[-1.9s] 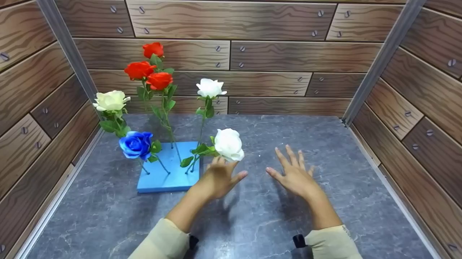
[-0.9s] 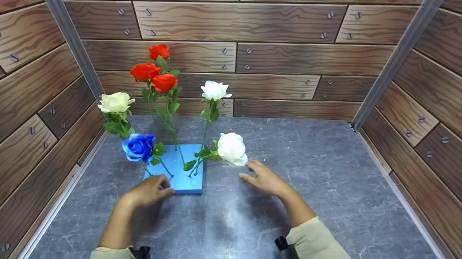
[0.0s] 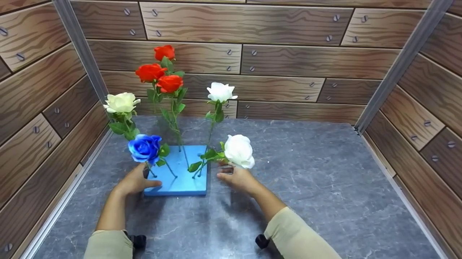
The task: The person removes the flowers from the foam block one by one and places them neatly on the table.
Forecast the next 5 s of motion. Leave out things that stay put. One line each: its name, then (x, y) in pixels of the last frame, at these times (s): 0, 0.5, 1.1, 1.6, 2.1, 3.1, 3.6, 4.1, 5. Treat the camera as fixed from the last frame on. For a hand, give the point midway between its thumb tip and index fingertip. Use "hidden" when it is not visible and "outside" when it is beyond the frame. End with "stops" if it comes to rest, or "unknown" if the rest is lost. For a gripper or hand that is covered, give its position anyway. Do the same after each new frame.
smaller white rose: (214, 124) (214, 124) (215, 125) (215, 124) (217, 115) (226, 121) (226, 128) (222, 137) (221, 154)
right hand: (226, 173) (214, 167) (210, 170) (210, 170) (212, 160) (226, 169) (228, 174) (226, 177) (228, 184)

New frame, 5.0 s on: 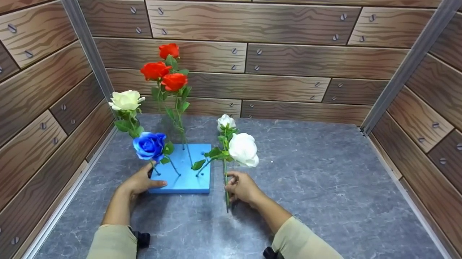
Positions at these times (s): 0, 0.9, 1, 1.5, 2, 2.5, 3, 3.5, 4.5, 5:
right hand: (231, 183) (231, 187) (231, 187) (230, 187) (230, 187) (228, 184) (219, 179) (211, 175) (205, 177) (206, 175)

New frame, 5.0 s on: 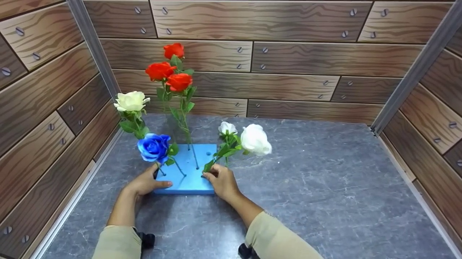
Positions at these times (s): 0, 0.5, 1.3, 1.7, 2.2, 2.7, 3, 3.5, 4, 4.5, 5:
larger white rose: (232, 150) (234, 144) (239, 123) (239, 123) (239, 125) (238, 128) (240, 131) (241, 136) (244, 141) (250, 144) (251, 150)
right hand: (211, 176) (211, 173) (218, 166) (220, 168) (224, 169) (229, 172) (234, 175) (239, 179) (245, 181) (252, 182) (256, 184)

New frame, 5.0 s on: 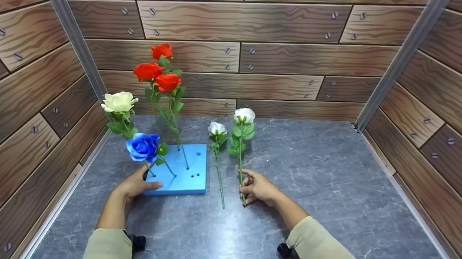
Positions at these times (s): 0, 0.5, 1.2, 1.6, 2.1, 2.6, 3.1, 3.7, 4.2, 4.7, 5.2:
larger white rose: (240, 149) (237, 156) stops
right hand: (246, 182) (246, 183) (245, 184) (244, 184) (241, 181) (232, 174) (222, 168) (209, 163) (200, 156) (196, 155) (194, 160)

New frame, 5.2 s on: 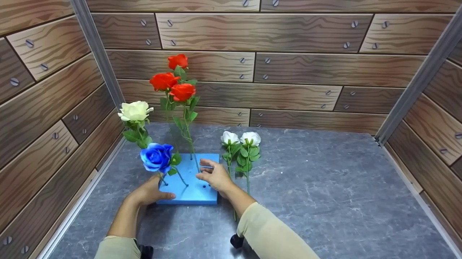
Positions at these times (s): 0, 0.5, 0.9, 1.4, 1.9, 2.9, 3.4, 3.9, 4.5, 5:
red rose: (188, 131) (189, 131) (195, 130) (195, 133) (201, 134) (215, 126) (217, 128) (221, 128) (226, 132) (230, 134)
right hand: (206, 170) (205, 170) (206, 170) (206, 171) (206, 172) (211, 163) (214, 165) (221, 169) (229, 172) (234, 174)

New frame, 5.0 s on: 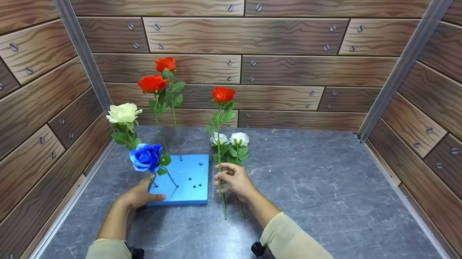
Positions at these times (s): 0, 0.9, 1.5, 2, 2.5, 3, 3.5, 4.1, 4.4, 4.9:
red rose: (219, 134) (230, 136) (241, 139) (255, 141) (259, 145) (260, 154) (260, 161) (262, 165) stops
right hand: (223, 173) (235, 177) (246, 177) (259, 177) (265, 179) (268, 186) (269, 190) (271, 193) stops

